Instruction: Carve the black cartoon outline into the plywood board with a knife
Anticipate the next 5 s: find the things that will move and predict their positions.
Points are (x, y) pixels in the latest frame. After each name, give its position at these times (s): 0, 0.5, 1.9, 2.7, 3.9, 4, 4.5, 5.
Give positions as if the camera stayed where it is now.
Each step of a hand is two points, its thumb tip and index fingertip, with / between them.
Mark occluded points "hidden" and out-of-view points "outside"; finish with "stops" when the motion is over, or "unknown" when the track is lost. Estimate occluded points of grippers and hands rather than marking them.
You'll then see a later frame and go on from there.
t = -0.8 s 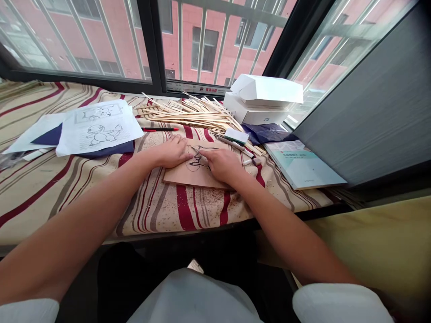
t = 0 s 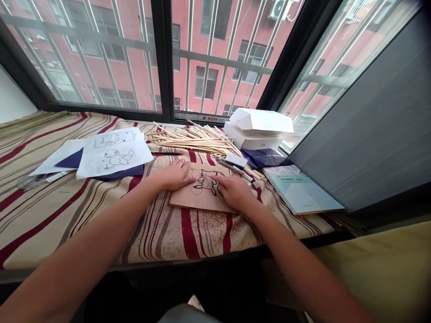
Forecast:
slim carving chisel: (210, 176) (241, 172) hidden hidden hidden hidden hidden hidden
gray-handled carving knife: (234, 168) (234, 168) (215, 148) (219, 149) (201, 157) stops
left hand: (197, 178)/(190, 165) (192, 181)/(183, 172) (182, 179)/(186, 175) (181, 180)/(186, 170) (188, 205)/(192, 182) (192, 209)/(191, 182) (188, 219)/(190, 179) (188, 218)/(192, 178)
right hand: (220, 182)/(211, 174) (245, 175)/(239, 168) (206, 149)/(210, 148) (218, 142)/(220, 144) (198, 144)/(201, 145) (198, 139)/(203, 147) (196, 140)/(203, 148) (193, 132)/(200, 148)

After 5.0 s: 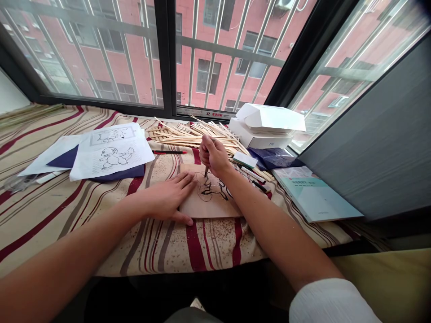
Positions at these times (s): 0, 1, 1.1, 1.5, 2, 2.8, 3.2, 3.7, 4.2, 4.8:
gray-handled carving knife: (207, 160) (197, 156) (196, 156) (201, 158) (202, 158) (205, 158) stops
left hand: (192, 225)/(196, 180) (191, 223)/(196, 180) (191, 221)/(196, 180) (191, 222)/(195, 179) (191, 222)/(194, 179) (191, 223)/(194, 179) (182, 168)/(177, 168) (193, 183)/(193, 169) (191, 190)/(191, 171) (190, 193)/(189, 168)

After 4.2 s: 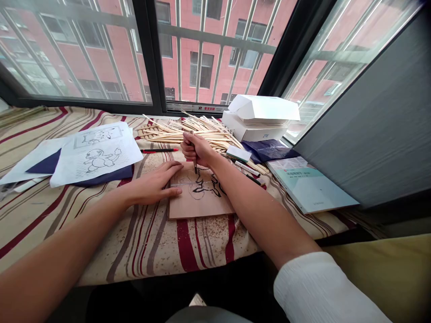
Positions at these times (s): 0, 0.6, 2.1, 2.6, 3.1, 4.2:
left hand: (182, 189)/(183, 169) (182, 192)/(181, 166) (179, 226)/(188, 178) stops
right hand: (182, 133)/(191, 142) (186, 135)/(197, 142) (172, 130)/(185, 142) (169, 138)/(179, 146) unknown

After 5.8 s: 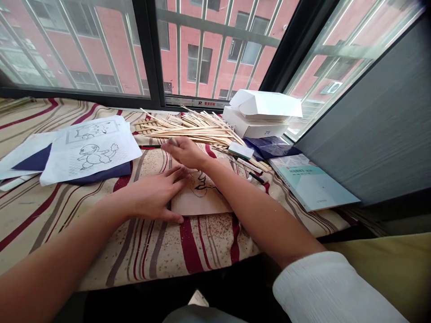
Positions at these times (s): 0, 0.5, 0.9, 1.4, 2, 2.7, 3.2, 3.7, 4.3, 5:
gray-handled carving knife: (184, 154) (192, 151) (201, 148) (193, 150) (186, 153) (190, 152) (196, 149) stops
right hand: (157, 145)/(177, 152) (171, 134)/(181, 141) (182, 126)/(195, 138) (169, 128)/(184, 144) (159, 145)/(174, 150) (167, 139)/(180, 144) (179, 131)/(191, 139) unknown

